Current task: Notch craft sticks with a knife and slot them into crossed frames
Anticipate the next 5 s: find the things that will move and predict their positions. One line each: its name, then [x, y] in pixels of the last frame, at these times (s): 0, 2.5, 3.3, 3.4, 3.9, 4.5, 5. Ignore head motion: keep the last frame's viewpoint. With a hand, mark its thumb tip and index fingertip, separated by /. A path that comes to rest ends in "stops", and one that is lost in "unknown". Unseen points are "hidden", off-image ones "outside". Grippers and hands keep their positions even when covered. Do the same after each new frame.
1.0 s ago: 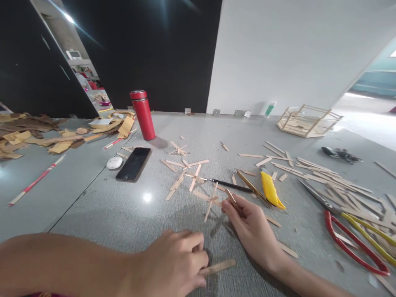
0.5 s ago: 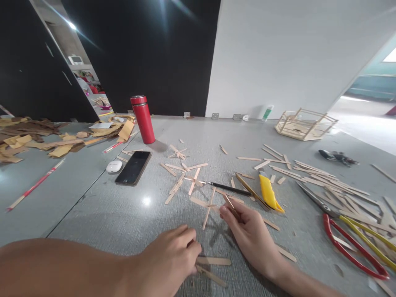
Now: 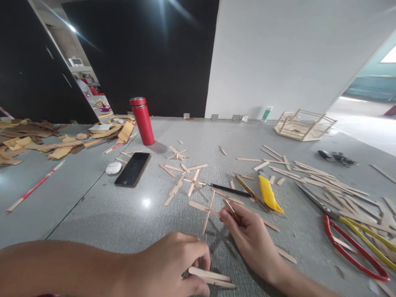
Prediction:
notched wooden craft stick: [218, 282] hidden [188, 211] [190, 210] [194, 210] [204, 223] [205, 226]
notched wooden craft stick: [210, 275] [210, 237] [214, 220] [214, 220] [209, 219] [212, 227] [206, 227]
left hand: [202, 292]/[206, 279] [193, 209]/[197, 216] [189, 203]/[192, 212] [190, 202]/[192, 211] [196, 209]/[205, 212] [206, 226]/[212, 226] [208, 233]/[212, 226]
right hand: [222, 209]/[235, 228] [224, 251]/[224, 263] [223, 221]/[220, 232] [223, 221]/[220, 231] [223, 227]/[216, 229] [224, 230]/[217, 234] [219, 229]/[209, 231]

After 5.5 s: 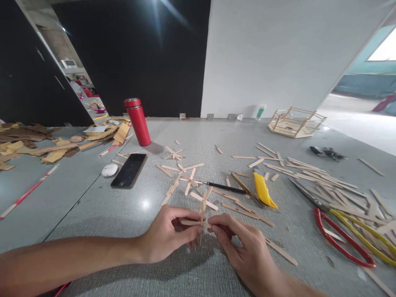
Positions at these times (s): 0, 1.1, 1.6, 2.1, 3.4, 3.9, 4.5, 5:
notched wooden craft stick: [202, 224] [204, 229] [199, 220] [199, 217] [199, 219] [200, 218] [205, 227] [205, 227]
notched wooden craft stick: [199, 224] [191, 233] [197, 221] [202, 217] [200, 220] [200, 220] [204, 231] [204, 232]
notched wooden craft stick: [239, 211] [239, 211] [239, 211] [239, 211] [239, 211] [239, 211] [205, 200] [208, 209]
left hand: [204, 231]/[207, 224] [200, 232]/[203, 229] [202, 226]/[200, 225] [203, 224]/[201, 218] [201, 226]/[205, 214] [201, 227]/[206, 218] [206, 240]/[208, 242] [204, 240]/[208, 243]
right hand: [215, 225]/[209, 228] [208, 230]/[206, 234] [211, 215]/[213, 220] [216, 212]/[217, 218] [277, 237]/[281, 249] [247, 213]/[253, 223] [226, 220]/[217, 215] [225, 218]/[217, 215]

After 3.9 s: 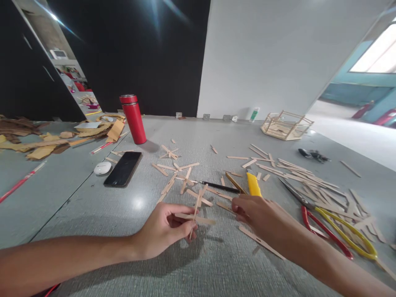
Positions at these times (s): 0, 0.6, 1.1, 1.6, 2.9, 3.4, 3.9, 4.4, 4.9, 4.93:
notched wooden craft stick: [195, 216] [200, 225] [200, 225] [199, 224] [201, 226] [195, 214] [190, 230] [193, 232] hidden hidden
notched wooden craft stick: [196, 219] [199, 229] [199, 230] [198, 227] [200, 234] [195, 223] [193, 233] [199, 228] [202, 240] [203, 242]
notched wooden craft stick: [233, 210] [200, 198] [202, 207] [204, 213] [208, 221] [205, 213] [201, 226] [197, 232] hidden hidden
left hand: [197, 225]/[201, 217] [201, 237]/[203, 239] [199, 238]/[203, 240] [199, 234]/[203, 234] [199, 237]/[205, 231] [191, 210]/[194, 212] [204, 249]/[201, 226] [201, 233]/[203, 249] [198, 242]/[198, 252] [198, 243]/[198, 251]
right hand: [240, 211]/[246, 220] [221, 218]/[213, 213] [220, 216]/[212, 213] [223, 218]/[214, 216] [219, 220]/[211, 214] [215, 218]/[213, 214] [218, 223]/[213, 223] [217, 235]/[204, 226] [205, 249]/[209, 243] [205, 251]/[208, 244]

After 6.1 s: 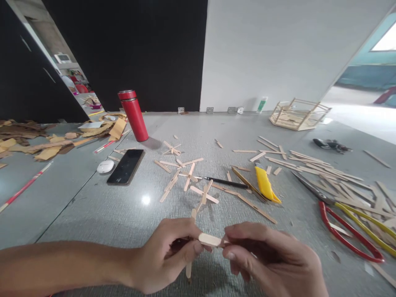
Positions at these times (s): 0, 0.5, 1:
notched wooden craft stick: [210, 240] [205, 231] [202, 229]
right hand: [221, 246]/[226, 240] [225, 234]/[220, 228] [221, 233]/[219, 235]

